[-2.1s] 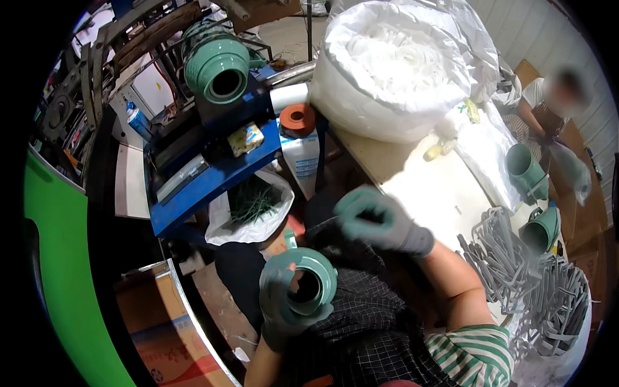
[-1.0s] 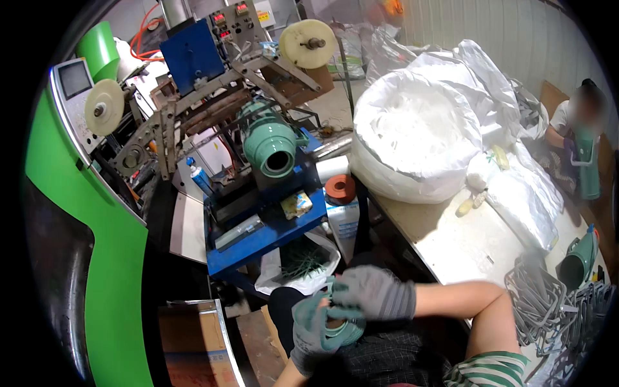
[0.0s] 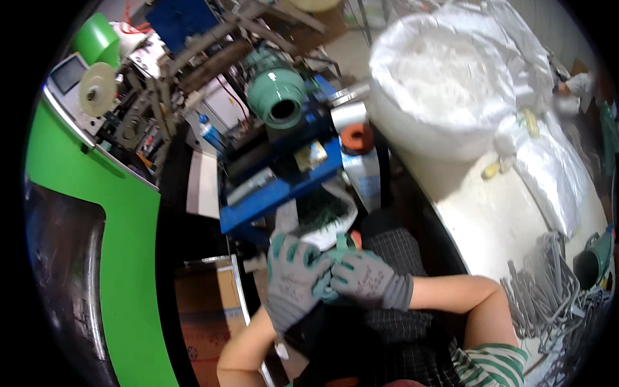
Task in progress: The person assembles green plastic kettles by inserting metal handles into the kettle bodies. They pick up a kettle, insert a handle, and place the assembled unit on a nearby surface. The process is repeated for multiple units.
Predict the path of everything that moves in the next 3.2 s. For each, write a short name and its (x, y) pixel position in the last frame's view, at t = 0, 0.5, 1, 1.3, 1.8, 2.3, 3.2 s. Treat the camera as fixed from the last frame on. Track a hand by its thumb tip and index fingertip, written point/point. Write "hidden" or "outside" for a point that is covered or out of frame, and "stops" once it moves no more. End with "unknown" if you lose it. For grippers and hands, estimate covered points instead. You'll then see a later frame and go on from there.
green plastic kettle body: (331, 271) (334, 277) (337, 279) (337, 279) (337, 279) (358, 283) (343, 281)
small barcode sticker: hidden hidden hidden hidden (360, 192) (402, 292) (313, 266)
left hand: (327, 277)/(329, 260) (320, 279)/(322, 268) (321, 255)/(316, 241) (342, 203)/(339, 190) (351, 193)/(349, 188) (384, 300)/(388, 290) (301, 271)/(291, 268)
right hand: (338, 294)/(334, 283) (334, 297)/(331, 289) (369, 184)/(367, 180) (363, 189)/(361, 180) (367, 195)/(367, 184) (426, 301)/(406, 299) (407, 343)/(421, 280)

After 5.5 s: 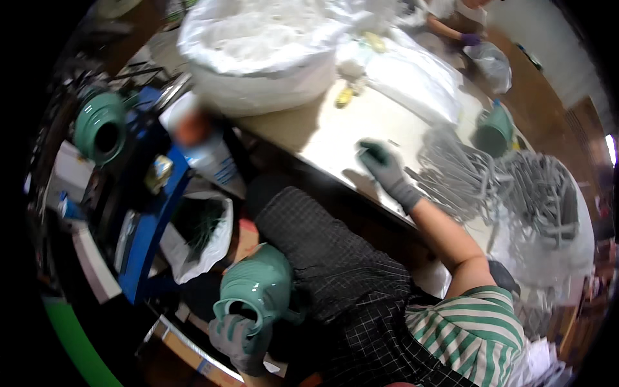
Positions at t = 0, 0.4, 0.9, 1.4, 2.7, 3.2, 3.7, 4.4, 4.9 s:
green plastic kettle body: (255, 288) (264, 284) (268, 279) (266, 284) (266, 282) (266, 282) (266, 282) (266, 282) (287, 278)
bundle of gray handles: (455, 174) (451, 179) (409, 133) (405, 122) (391, 122) (363, 109) stops
gray U-shaped handle: hidden hidden hidden hidden (148, 268) (162, 268) (181, 245) (191, 244) (178, 204)
gray U-shaped handle: hidden hidden (480, 193) (480, 193) (480, 193) (480, 193) (478, 194) (392, 82) (392, 82)
left hand: (262, 319)/(250, 326) (269, 307)/(256, 309) (279, 301)/(263, 302) (277, 311)/(264, 314) (178, 313)/(187, 314) (194, 304)/(193, 302) (210, 287)/(200, 285) (216, 279)/(226, 283) (219, 256)/(220, 252)
right hand: (357, 159)/(358, 147) (482, 191)/(482, 192) (388, 143)/(409, 147) (404, 161)/(402, 163) (420, 123)/(425, 118) (394, 130)/(411, 127) (466, 202)/(470, 201) (297, 272)/(267, 221) (325, 300)/(291, 235)

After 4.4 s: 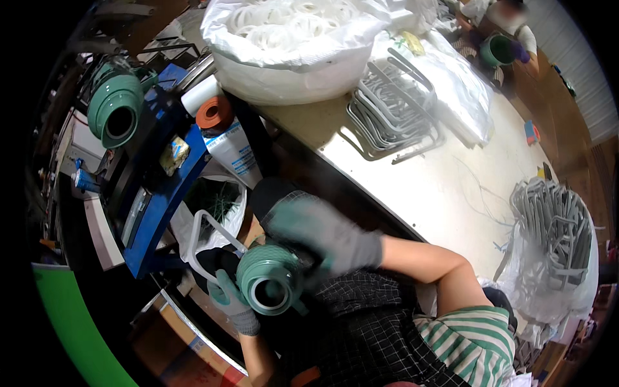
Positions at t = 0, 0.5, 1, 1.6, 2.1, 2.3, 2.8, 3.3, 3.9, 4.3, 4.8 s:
green plastic kettle body: (271, 279) (291, 285) (301, 297) (279, 322) (255, 313) (285, 287) (513, 147) (505, 152) stops
green plastic kettle body: hidden hidden hidden hidden hidden hidden hidden outside outside outside (205, 354)
gray U-shaped handle: (198, 232) (187, 196) (210, 209) (208, 245) (247, 259) (239, 249) hidden hidden hidden hidden hidden
left hand: (220, 270)/(230, 275) (225, 252)/(226, 248) (235, 299)/(242, 301) (219, 364)/(208, 341) (189, 374)/(164, 336) (164, 328)/(139, 295) (217, 280)/(210, 254) (217, 279)/(203, 271) outside outside (233, 375)/(230, 354)
right hand: (302, 277)/(278, 223) (325, 313)/(300, 245) (314, 350)/(282, 295) (264, 268)/(249, 256) (288, 215)/(295, 195) (355, 208)/(331, 204) (511, 146)/(504, 142) (386, 186)/(382, 169) (311, 253)/(305, 243) (307, 252)/(303, 247) (246, 280)/(225, 258)

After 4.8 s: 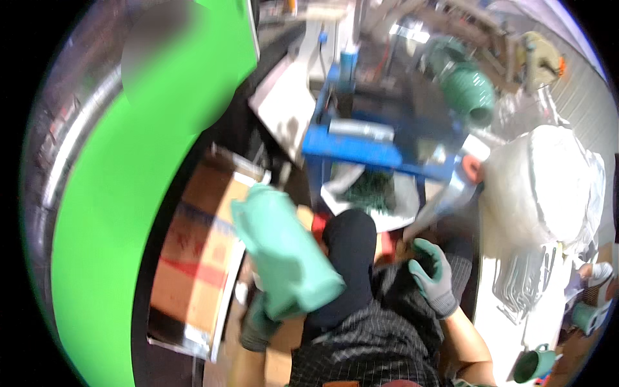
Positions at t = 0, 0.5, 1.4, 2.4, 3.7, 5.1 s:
green plastic kettle body: (285, 252) (476, 267) (435, 277) (445, 281) (434, 266) (418, 272)
left hand: (259, 285)/(279, 272) (395, 296)/(396, 272) (395, 307)/(414, 293) (422, 303)/(425, 263) (415, 291)/(422, 271) (450, 213)/(455, 201)
right hand: (410, 265)/(420, 241) (512, 230)/(501, 212) (398, 291)/(419, 260) (465, 281)/(469, 259) (415, 297)/(422, 272) (442, 211)/(442, 205)

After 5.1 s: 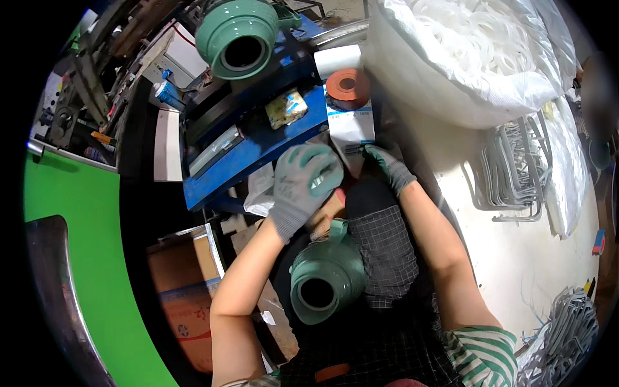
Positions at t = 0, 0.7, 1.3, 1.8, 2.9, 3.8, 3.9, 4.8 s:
green plastic kettle body: (239, 37) (239, 37) hidden hidden (254, 65) (310, 298) (322, 290) (337, 294)
green plastic kettle body: (327, 276) (327, 276) (347, 277) (335, 275) (429, 214) (217, 36) (250, 21) (185, 72)
small barcode sticker: hidden hidden (403, 289) (291, 246) hidden hidden hidden hidden
left hand: (337, 176)/(332, 159) (351, 163)/(351, 155) (375, 286)/(372, 276) (279, 253)/(285, 248) (295, 142)/(275, 119) (320, 316)/(311, 311) (322, 315)/(314, 309) (334, 320)/(322, 309)
right hand: (362, 148)/(360, 140) (380, 157)/(376, 146) (418, 325)/(415, 284) (398, 331)/(421, 281) (465, 283)/(477, 235) (256, 17)/(246, 26) (270, 13)/(245, 25) (544, 204)/(547, 205)

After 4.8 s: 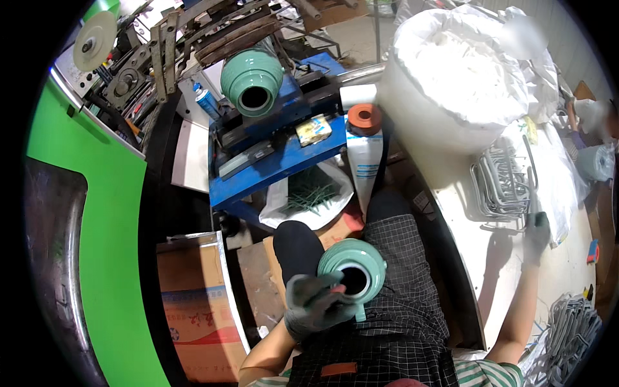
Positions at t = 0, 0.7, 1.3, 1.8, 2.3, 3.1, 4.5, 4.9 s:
green plastic kettle body: (352, 273) (359, 268) (423, 264) (422, 288) (346, 315) (351, 282) (601, 170) (601, 170)
gray U-shaped handle: (531, 179) (304, 200) (315, 198) (365, 179) (308, 212) (363, 260) hidden hidden
left hand: (345, 306)/(338, 288) (282, 223)/(279, 223) (306, 231)/(319, 226) (332, 260)/(323, 241) (272, 286)/(266, 267) (242, 277)/(217, 239) (356, 276)/(350, 266) (355, 278)/(349, 270)
right hand: (530, 213)/(533, 215) (349, 311)/(344, 250) (417, 280)/(408, 240) (393, 293)/(381, 279) (366, 242)/(355, 251) (434, 247)/(418, 227) (497, 242)/(510, 238) (497, 241)/(508, 238)

